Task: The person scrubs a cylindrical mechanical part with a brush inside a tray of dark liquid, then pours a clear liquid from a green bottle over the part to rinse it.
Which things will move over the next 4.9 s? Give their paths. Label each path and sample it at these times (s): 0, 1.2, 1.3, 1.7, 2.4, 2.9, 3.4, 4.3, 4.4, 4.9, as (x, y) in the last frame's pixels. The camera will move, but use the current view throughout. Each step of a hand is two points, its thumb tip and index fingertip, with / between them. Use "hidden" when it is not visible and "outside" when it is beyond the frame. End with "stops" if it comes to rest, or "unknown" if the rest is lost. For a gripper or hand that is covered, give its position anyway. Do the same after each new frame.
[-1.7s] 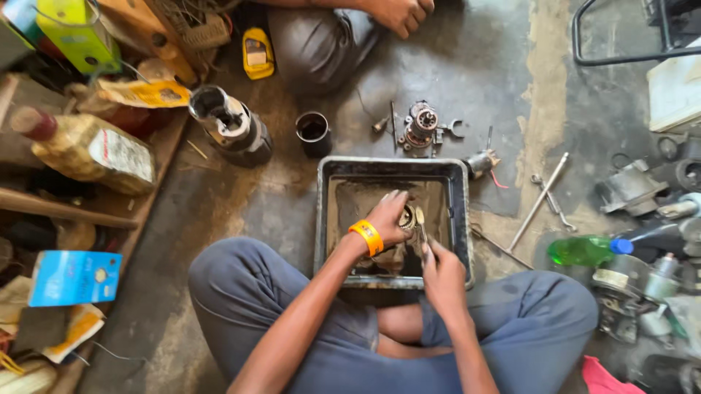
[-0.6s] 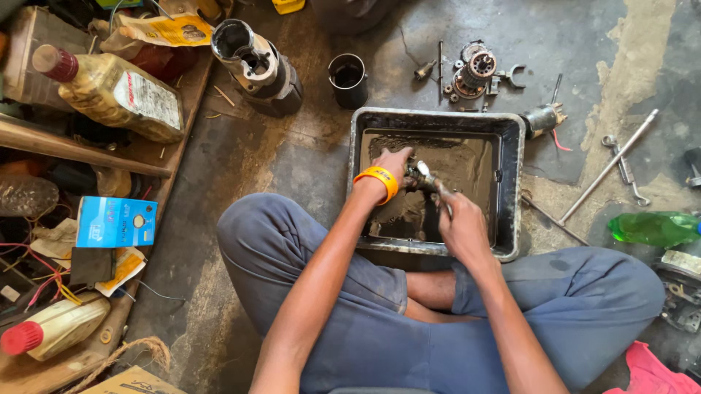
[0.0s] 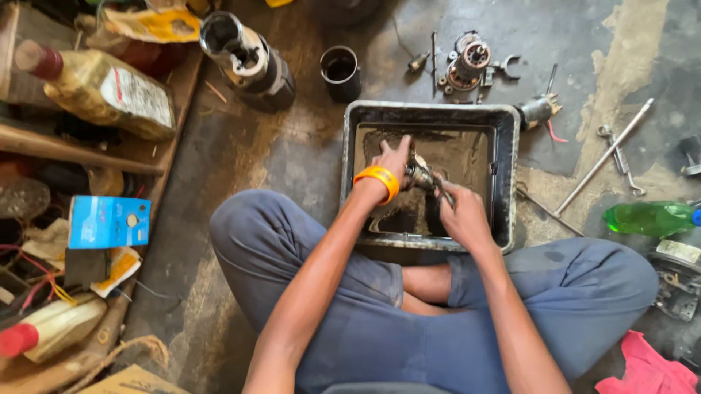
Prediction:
cylindrical metal gear shaft assembly: (417, 175) (416, 185) (413, 185) (419, 178) (426, 185) (424, 180) (432, 183) (429, 183) (430, 183) (431, 178)
white toothbrush: (438, 184) (441, 194) (456, 204) (444, 194) (448, 198) (453, 195) (451, 196) (450, 198) (459, 193) (445, 190)
left hand: (407, 182)/(406, 137) (411, 199)/(408, 151) (416, 194)/(407, 143) (423, 186)/(394, 141) (410, 194)/(409, 145) (435, 189)/(397, 149) (422, 198)/(414, 146) (432, 199)/(411, 150) (432, 197)/(412, 152) (426, 194)/(411, 148)
right hand: (444, 206)/(439, 197) (448, 208)/(445, 204) (465, 213)/(462, 205) (453, 210)/(447, 206) (456, 218)/(449, 212) (460, 212)/(453, 206) (459, 212)/(453, 204) (461, 212)/(457, 197) (462, 209)/(460, 204) (457, 206)/(451, 200)

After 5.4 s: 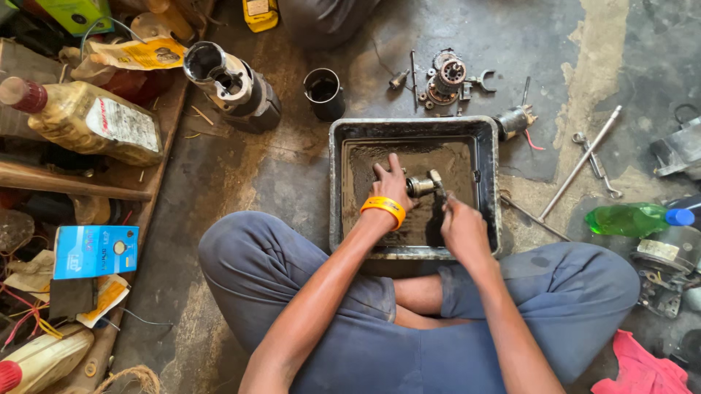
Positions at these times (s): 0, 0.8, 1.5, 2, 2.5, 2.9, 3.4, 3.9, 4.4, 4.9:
white toothbrush: (442, 192) (439, 206) (463, 204) (454, 199) (454, 206) (453, 222) (436, 210) (442, 203) (427, 212) (441, 202)
left hand: (413, 202)/(392, 158) (415, 203)/(395, 153) (418, 179)/(390, 153) (419, 180)/(388, 153) (416, 180)/(387, 154) (411, 181)/(384, 155) (405, 199)/(384, 153) stops
right hand: (449, 215)/(446, 204) (448, 217)/(442, 213) (471, 215)/(467, 208) (463, 212)/(455, 219) (460, 216)/(459, 204) (460, 232)/(460, 218) (443, 222)/(438, 205) (444, 220)/(443, 214) (438, 220)/(435, 206) (444, 218)/(442, 212)

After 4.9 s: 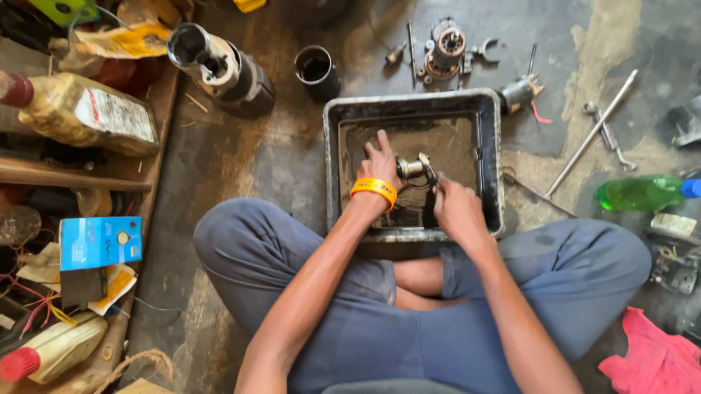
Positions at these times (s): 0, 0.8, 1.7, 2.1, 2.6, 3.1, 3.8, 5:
cylindrical metal gear shaft assembly: (405, 169) (403, 170) (409, 168) (422, 172) (422, 149) (435, 148) (437, 145) (444, 153)
white toothbrush: (433, 178) (428, 177) (446, 214) (460, 227) stops
green plastic bottle with blue cap: (644, 193) (644, 193) (644, 193) (644, 193) (644, 193) (620, 203) (533, 240) (547, 267)
left hand: (400, 181)/(378, 132) (400, 187)/(376, 139) (399, 166)/(395, 163) (409, 172)/(406, 172) (435, 162)/(422, 149) (435, 133)/(441, 144) (454, 158)/(438, 140) (450, 158)/(449, 154)
right hand: (435, 195)/(434, 189) (434, 198)/(433, 192) (458, 241)/(459, 217) (685, 237)/(669, 236) (638, 197)/(656, 198) (613, 214)/(599, 207) (510, 236)/(540, 206) (527, 263)/(554, 222)

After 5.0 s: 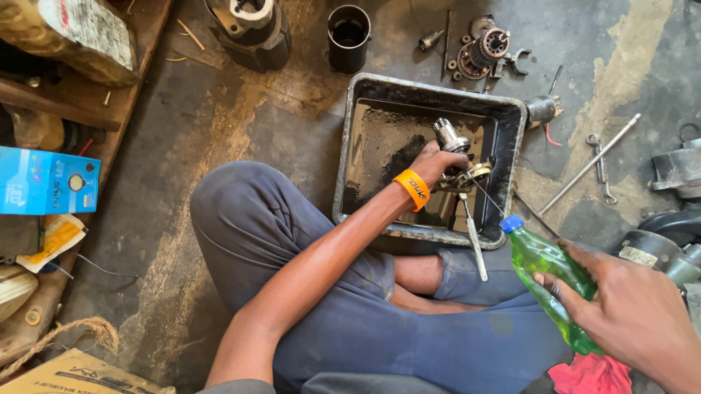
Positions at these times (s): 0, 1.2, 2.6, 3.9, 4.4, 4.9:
cylindrical metal gear shaft assembly: (458, 152) (461, 148) (436, 148) (436, 151) (433, 150) (433, 146)
green plastic bottle with blue cap: (555, 285) (540, 258) (588, 174) (609, 157) (614, 171) (632, 189)
left hand: (465, 159)/(461, 154) (478, 168)/(458, 146) (454, 151)/(439, 144) (458, 159)/(446, 148) (451, 150)/(440, 145) (452, 151)/(437, 142)
right hand: (542, 279)/(566, 242) (533, 260)/(554, 228) (576, 180)/(600, 164) (623, 161)/(604, 148) (557, 171)/(609, 157) (571, 190)/(618, 180)

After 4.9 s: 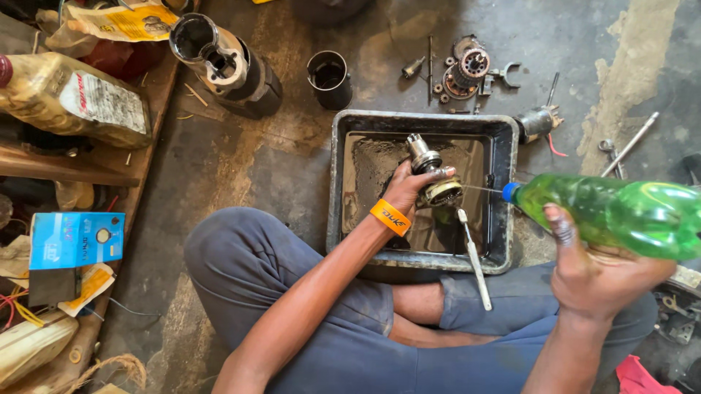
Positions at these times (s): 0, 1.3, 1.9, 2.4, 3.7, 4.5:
cylindrical metal gear shaft assembly: (429, 167) (438, 169) (441, 165) (438, 167) (442, 169) (443, 164)
green plastic bottle with blue cap: (611, 214) (609, 208) (594, 230) (594, 232) (607, 210) (587, 188)
left hand: (448, 172)/(435, 163) (453, 182)/(449, 161) (454, 179)/(438, 154) (453, 176)/(436, 156) (450, 173)/(447, 169) (444, 180)/(441, 153)
right hand: (565, 209)/(619, 195) (594, 210)/(632, 200) (552, 224)/(583, 212) (556, 223)/(587, 204) (586, 205)/(614, 198) (578, 195)/(594, 180)

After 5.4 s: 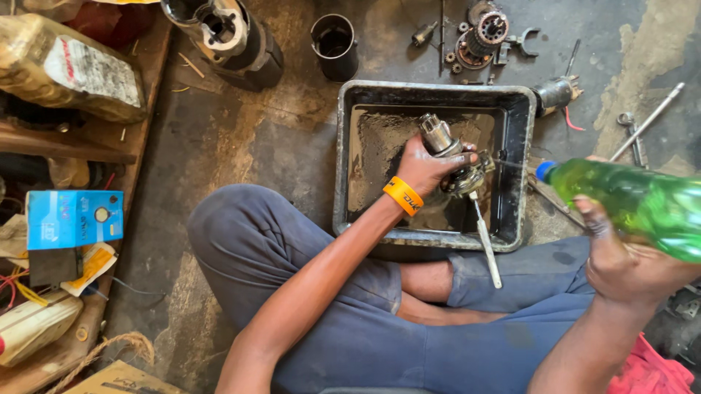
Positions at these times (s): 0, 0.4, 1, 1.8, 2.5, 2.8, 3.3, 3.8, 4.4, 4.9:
cylindrical metal gear shaft assembly: (450, 151) (453, 155) (460, 160) (465, 160) (476, 180) (472, 174) (441, 149) (425, 146) (432, 148) (434, 147)
green plastic bottle with blue cap: (630, 204) (635, 198) (616, 189) (621, 192) (645, 202) (626, 202) (586, 147) (645, 175) (600, 186) (584, 171)
left hand: (472, 158)/(455, 144) (473, 162)/(452, 133) (478, 169)/(465, 147) (481, 178)/(472, 142) (464, 199)/(487, 161) (482, 188)/(480, 151) (460, 140)/(440, 131) (428, 131)/(425, 132) (443, 136)/(424, 134) (445, 136)/(427, 133)
right hand: (584, 197)/(627, 185) (581, 198)/(648, 181) (561, 190)/(609, 175) (567, 202)/(621, 173) (587, 196)/(618, 185) (585, 195)/(593, 178) (591, 149)/(586, 135) (602, 175)/(643, 163) (551, 189)/(587, 181) (542, 173)/(580, 159)

